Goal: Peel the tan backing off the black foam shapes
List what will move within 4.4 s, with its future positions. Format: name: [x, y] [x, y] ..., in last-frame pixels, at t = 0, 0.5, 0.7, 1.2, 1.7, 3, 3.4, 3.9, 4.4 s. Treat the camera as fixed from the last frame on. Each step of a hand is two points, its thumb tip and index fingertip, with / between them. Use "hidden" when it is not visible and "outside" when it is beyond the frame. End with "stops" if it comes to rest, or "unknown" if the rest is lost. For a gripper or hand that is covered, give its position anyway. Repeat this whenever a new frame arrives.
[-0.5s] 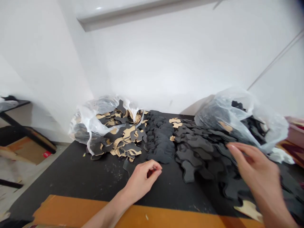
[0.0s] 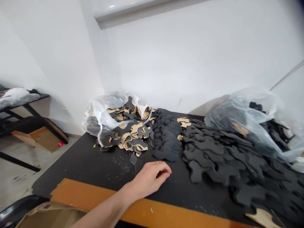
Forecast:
thin dark fabric cutout: [136, 162] [140, 171] [140, 174] [154, 153] [172, 129] hidden hidden hidden hidden
thin dark fabric cutout: hidden hidden hidden [166, 155] [164, 156] [159, 179] [164, 180] stops
black foam shape: hidden hidden hidden hidden hidden [130, 139] [173, 161] [167, 164] [167, 166]
left hand: [167, 174]/[170, 177] [135, 175]/[140, 165] [135, 174]/[139, 168] [148, 152]/[149, 151] [173, 130]/[176, 126] [138, 138]/[137, 141] [166, 161]/[169, 162] [165, 160]/[164, 163] [166, 163]/[163, 166]

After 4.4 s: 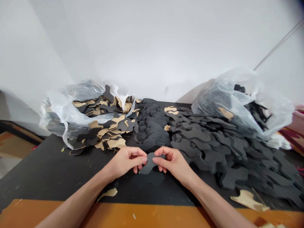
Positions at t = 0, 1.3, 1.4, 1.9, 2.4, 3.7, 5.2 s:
black foam shape: [150, 163] [147, 162] [147, 163] [151, 158] [148, 173] stops
tan backing paper: hidden [148, 161] [147, 163] [149, 166] [150, 182] [150, 187] [151, 188]
left hand: [149, 160]/[146, 163] [147, 158]/[142, 162] [146, 158]/[144, 161] [148, 160]/[146, 151] [142, 182]/[147, 177] [137, 178]/[146, 175] [138, 182]/[146, 176]
right hand: [151, 159]/[155, 158] [157, 165]/[151, 166] [156, 166]/[151, 166] [153, 163]/[151, 147] [148, 178]/[153, 169] [157, 177]/[150, 171] [161, 177]/[150, 177]

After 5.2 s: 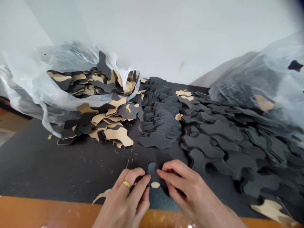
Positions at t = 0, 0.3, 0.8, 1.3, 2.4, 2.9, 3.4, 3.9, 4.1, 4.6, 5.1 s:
black foam shape: [153, 174] [153, 174] [154, 174] [154, 173] [156, 177] [152, 174] [155, 178] [157, 179] [155, 178] [157, 181] [163, 178]
tan backing paper: [155, 185] [156, 185] [156, 185] [156, 185] [155, 183] [151, 174] outside outside stops
left hand: [142, 186]/[152, 177] [142, 185]/[151, 177] [141, 185]/[150, 176] [140, 185]/[151, 179] [145, 185]/[156, 180] [145, 182]/[151, 178] [143, 189]/[155, 173] [146, 191]/[153, 191] [143, 184]/[151, 177] [139, 188]/[161, 181] [143, 177]/[155, 169]
right hand: [171, 180]/[156, 180] [170, 180]/[156, 179] [175, 176]/[167, 181] [173, 175]/[165, 183] [171, 179]/[165, 183] [161, 179]/[156, 181] outside [166, 190]/[163, 195] [166, 191]/[167, 194] [166, 190]/[155, 162] [180, 168]/[173, 163]

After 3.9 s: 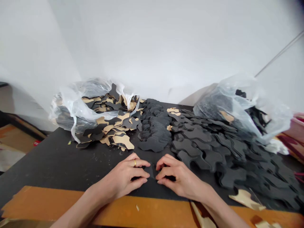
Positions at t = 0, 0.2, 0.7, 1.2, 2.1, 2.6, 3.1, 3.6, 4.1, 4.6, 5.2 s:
black foam shape: [152, 172] [151, 172] [153, 173] [156, 166] hidden hidden hidden hidden hidden hidden hidden
thin dark fabric cutout: hidden hidden hidden hidden [150, 150] [148, 163] [149, 166] [154, 171] stops
black foam shape: hidden hidden hidden hidden hidden [118, 140] [119, 132] [156, 159] [151, 174] [151, 166] [150, 165]
left hand: [145, 181]/[150, 181] [143, 178]/[149, 171] [140, 179]/[155, 169] [142, 165]/[151, 162] [127, 143]/[128, 139] [125, 141]/[128, 144] [111, 129]/[107, 128] [149, 152]/[152, 154] [149, 167]/[149, 171] [148, 163]/[146, 165] [149, 159]/[144, 161]
right hand: [160, 180]/[158, 184] [160, 181]/[160, 182] [161, 183]/[151, 156] [167, 158]/[162, 155] [157, 153]/[158, 155] [156, 170]/[162, 167] [154, 162]/[153, 158] [160, 154]/[160, 159] [153, 167]/[157, 171] [156, 163]/[153, 164] [160, 162]/[154, 165]

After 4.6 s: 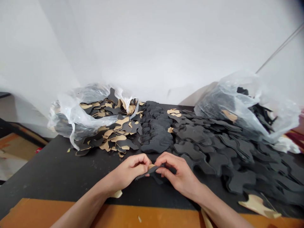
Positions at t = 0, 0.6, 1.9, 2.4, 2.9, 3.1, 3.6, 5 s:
tan backing paper: [152, 166] [150, 166] [151, 184] [149, 185] stops
left hand: [149, 169]/[147, 172] [150, 165]/[145, 167] [141, 185]/[146, 179] [139, 186]/[146, 179] [138, 185]/[146, 178] [137, 185]/[145, 178] [137, 184]/[145, 180] [138, 188]/[148, 182]
right hand: [158, 169]/[154, 170] [162, 169]/[155, 171] [154, 177]/[156, 177] [155, 185]/[154, 180] [160, 184]/[153, 181] [159, 182]/[153, 180] [159, 181]/[152, 179] [162, 177]/[155, 183]

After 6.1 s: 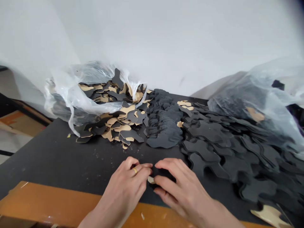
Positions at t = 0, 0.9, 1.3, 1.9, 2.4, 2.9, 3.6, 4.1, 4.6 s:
black foam shape: [156, 172] [154, 172] [156, 177] [154, 174] [155, 175] [156, 176] [163, 171] hidden hidden
tan backing paper: [151, 180] [149, 176] outside outside hidden hidden hidden hidden hidden
thin dark fabric cutout: hidden hidden hidden hidden hidden hidden hidden [159, 142] [156, 148]
left hand: [143, 174]/[153, 176] [144, 181]/[152, 176] [143, 181]/[152, 174] [141, 180]/[151, 184] [140, 183]/[151, 185] [140, 179]/[142, 183] [134, 177]/[141, 175] [133, 136]/[137, 134] [131, 136]/[138, 132]
right hand: [161, 184]/[157, 181] [158, 179]/[154, 184] outside/[197, 223] [169, 182]/[161, 187] [170, 186]/[161, 187] [177, 179]/[182, 189] [178, 163]/[177, 164] [169, 152]/[168, 144] [169, 150]/[169, 152]

